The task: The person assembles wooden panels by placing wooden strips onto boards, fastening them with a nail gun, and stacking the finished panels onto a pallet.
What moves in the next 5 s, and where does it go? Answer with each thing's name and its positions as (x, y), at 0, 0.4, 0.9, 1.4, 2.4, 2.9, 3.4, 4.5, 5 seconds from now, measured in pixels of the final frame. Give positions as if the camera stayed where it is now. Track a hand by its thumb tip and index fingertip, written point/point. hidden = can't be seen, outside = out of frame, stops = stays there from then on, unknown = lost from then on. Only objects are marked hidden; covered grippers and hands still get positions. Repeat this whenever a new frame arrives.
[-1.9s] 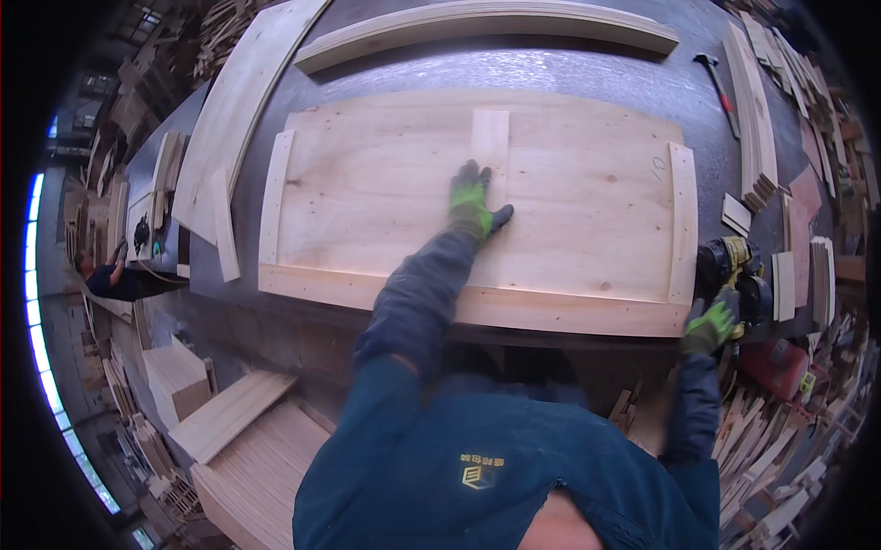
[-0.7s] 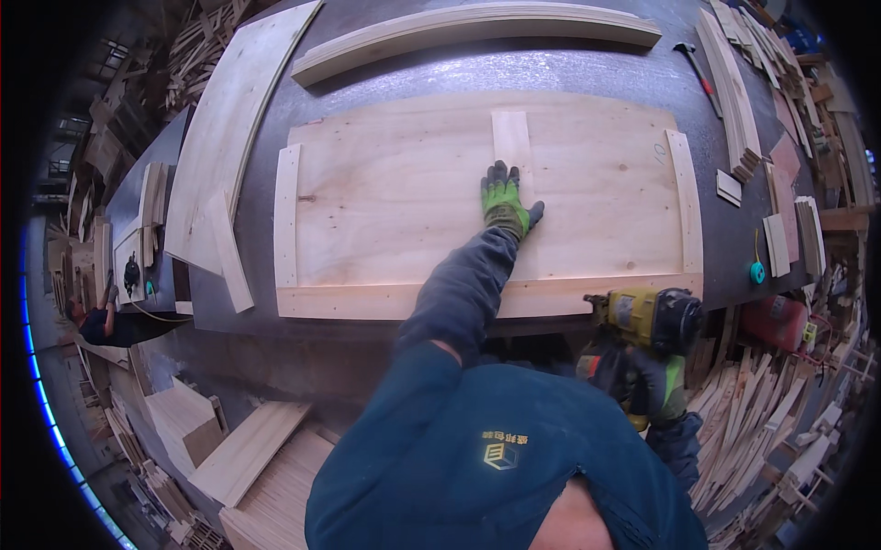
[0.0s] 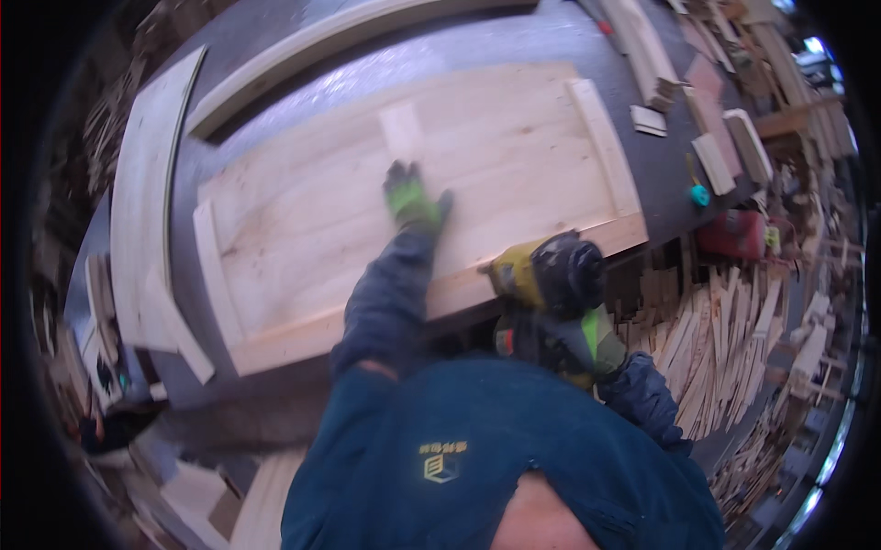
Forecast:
yellow coil nail gun: (540, 291) (523, 289) (515, 272) (507, 150) (489, 192) (494, 207) (545, 228) (625, 247) (612, 239)
long wooden strip: hidden hidden hidden hidden hidden hidden hidden (403, 51) (436, 63)
left hand: (451, 190)/(415, 159) (460, 194)/(422, 162) (456, 193)/(418, 162) (394, 152)/(378, 139) (379, 160)/(380, 143) (375, 211)/(359, 191) (435, 225)/(418, 206) (442, 136)/(422, 114) (405, 96)/(408, 82)
right hand: (541, 310)/(545, 298) (518, 313)/(519, 290) (506, 281)/(507, 274) (491, 146)/(488, 140) (469, 190)/(469, 191) (474, 214)/(472, 223) (554, 253)/(549, 239) (635, 282)/(638, 249) (625, 219)/(628, 195)

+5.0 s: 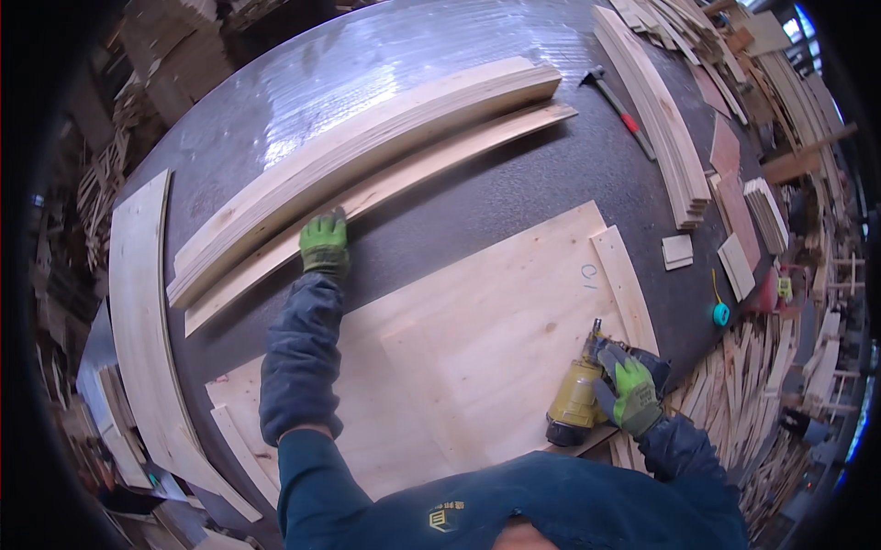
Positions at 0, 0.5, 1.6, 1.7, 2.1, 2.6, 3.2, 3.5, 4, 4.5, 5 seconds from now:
long wooden strip: (374, 190) (424, 265) (421, 325) (414, 339) (384, 363) (377, 363) (380, 340) (443, 263) (586, 208) (611, 197) (523, 241)
left hand: (348, 227)/(349, 209) (344, 281)/(346, 275) (386, 319)/(383, 317) (389, 326)/(383, 327) (238, 406)/(237, 408) (231, 425)/(234, 427) (238, 406)/(228, 401) (378, 303)/(356, 274) (579, 234)/(563, 180) (586, 232)/(571, 182) (576, 235)/(558, 192)
right hand: (607, 384)/(613, 354) (645, 311)/(652, 293) (658, 263)/(658, 252) (655, 258)/(656, 247) (638, 241)/(640, 232) (629, 231)/(630, 223) (624, 217)/(620, 211) (627, 228)/(626, 224) (624, 254)/(642, 226) (633, 249)/(647, 218) (621, 259)/(638, 234)

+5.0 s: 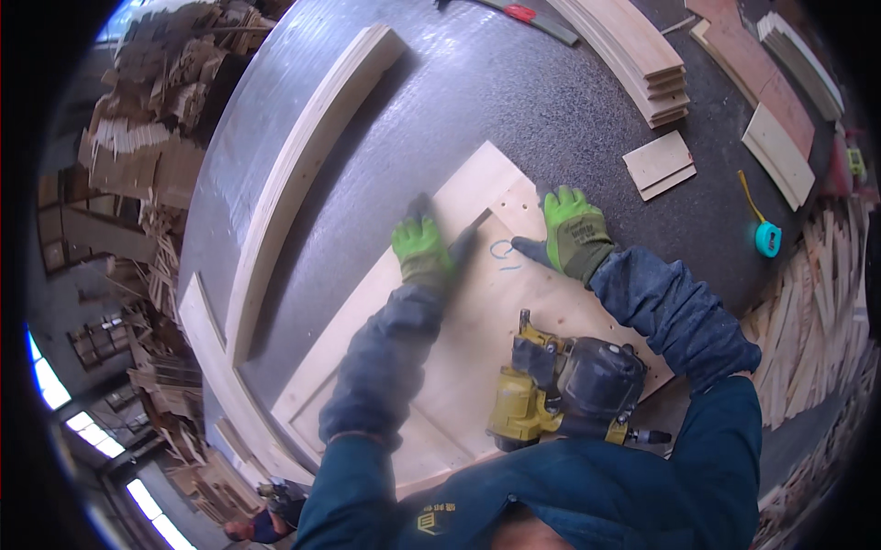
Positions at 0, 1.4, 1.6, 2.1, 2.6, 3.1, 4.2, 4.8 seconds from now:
yellow coil nail gun: (557, 389) (539, 244) (540, 195) (557, 165) (515, 474) (418, 432) (321, 431) (326, 434)
long wooden strip: (379, 282) (380, 312) (381, 310) (398, 278) (370, 365) (354, 388) stops
left hand: (469, 230)/(424, 196) (483, 234)/(450, 206) (485, 237)/(454, 207) (489, 211)/(466, 196) (453, 364)/(423, 344) (350, 433)/(335, 427) (344, 422)/(321, 394) (340, 421)/(319, 392)
right hand: (526, 243)/(551, 194) (538, 293)/(542, 259) (549, 216)/(557, 218) (529, 207)/(533, 189) (528, 517)/(526, 498) (419, 442)/(421, 438) (317, 443)/(325, 438) (322, 446)/(329, 440)

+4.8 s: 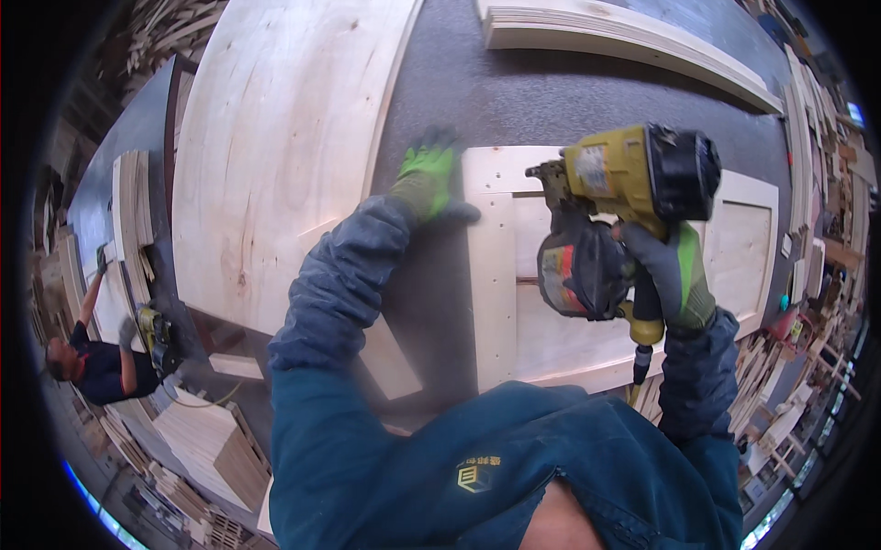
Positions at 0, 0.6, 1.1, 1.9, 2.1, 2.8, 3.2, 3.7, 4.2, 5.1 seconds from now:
yellow coil nail gun: (619, 206) (629, 200) (657, 188) (740, 229) (739, 214) (757, 229) (744, 225) (772, 222) (788, 225) (800, 298)
left hand: (478, 214)/(467, 136) (532, 205)/(494, 136) (523, 198)/(488, 129) (512, 161)/(492, 109) (609, 132)/(599, 102) (592, 150)/(586, 124) (643, 174)/(644, 145) (635, 163)/(634, 139) (636, 142)/(638, 121) (604, 120)/(607, 98)
right hand: (627, 228)/(621, 223) (649, 221)/(641, 218) (683, 203)/(676, 207) (768, 247)/(756, 246) (771, 249)/(763, 245) (789, 254)/(780, 246) (781, 238)/(771, 234) (803, 232)/(793, 235) (814, 235)/(806, 240) (812, 304)/(811, 299)

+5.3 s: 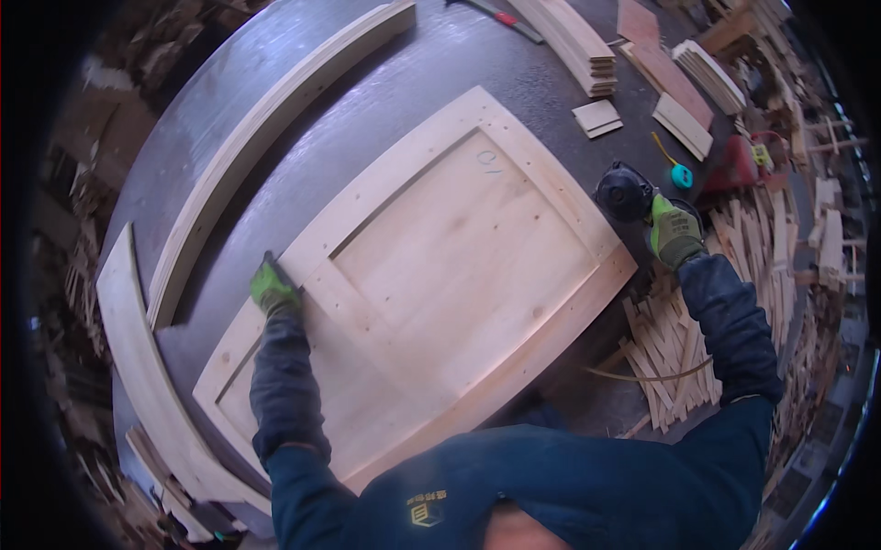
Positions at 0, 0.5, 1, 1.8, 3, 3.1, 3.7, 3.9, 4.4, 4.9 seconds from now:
plywood panel with nailed frame: (399, 309) (409, 376) (400, 442) outside outside outside outside outside stops
long wooden strip: (319, 241) (333, 278) (330, 354) (507, 497) hidden hidden hidden hidden hidden hidden
left hand: (284, 272)/(273, 251) (480, 480)/(441, 455) (489, 507)/(457, 485) outside outside outside outside outside outside (474, 546)/(467, 540)
right hand: (658, 219)/(660, 202) (655, 288)/(665, 269) (654, 275)/(662, 261) (541, 485)/(529, 467) outside outside outside outside (592, 490)/(594, 485) (550, 455)/(553, 455)

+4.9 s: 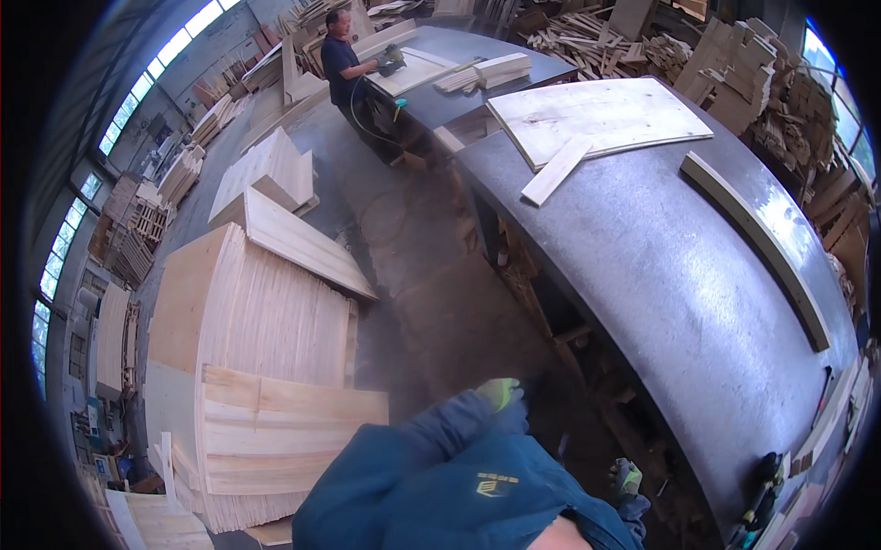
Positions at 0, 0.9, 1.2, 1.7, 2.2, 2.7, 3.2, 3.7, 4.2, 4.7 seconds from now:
short wooden strip: (557, 169) (557, 169) (557, 169) (623, 149) (701, 132) stops
plain plywood sheet: (599, 117) (599, 117) (599, 117) (599, 117) (599, 117) (660, 121) (663, 106) (686, 40) (724, 125) (732, 177)
left hand: (527, 388)/(524, 380) (709, 140)/(703, 135) (730, 158)/(725, 150) (632, 173)/(612, 147) (635, 173)/(622, 154) (626, 172)/(618, 153) (620, 141)/(615, 131) outside (686, 124)/(671, 112) (683, 208)/(681, 216)
right hand: (628, 460)/(623, 464) (754, 293)/(763, 301) (753, 306)/(766, 315) (746, 321)/(757, 326) (744, 321)/(752, 325) (738, 324)/(748, 324) (731, 310)/(739, 312) (737, 243)/(739, 245) (732, 224)/(724, 225) (759, 259)/(744, 259)

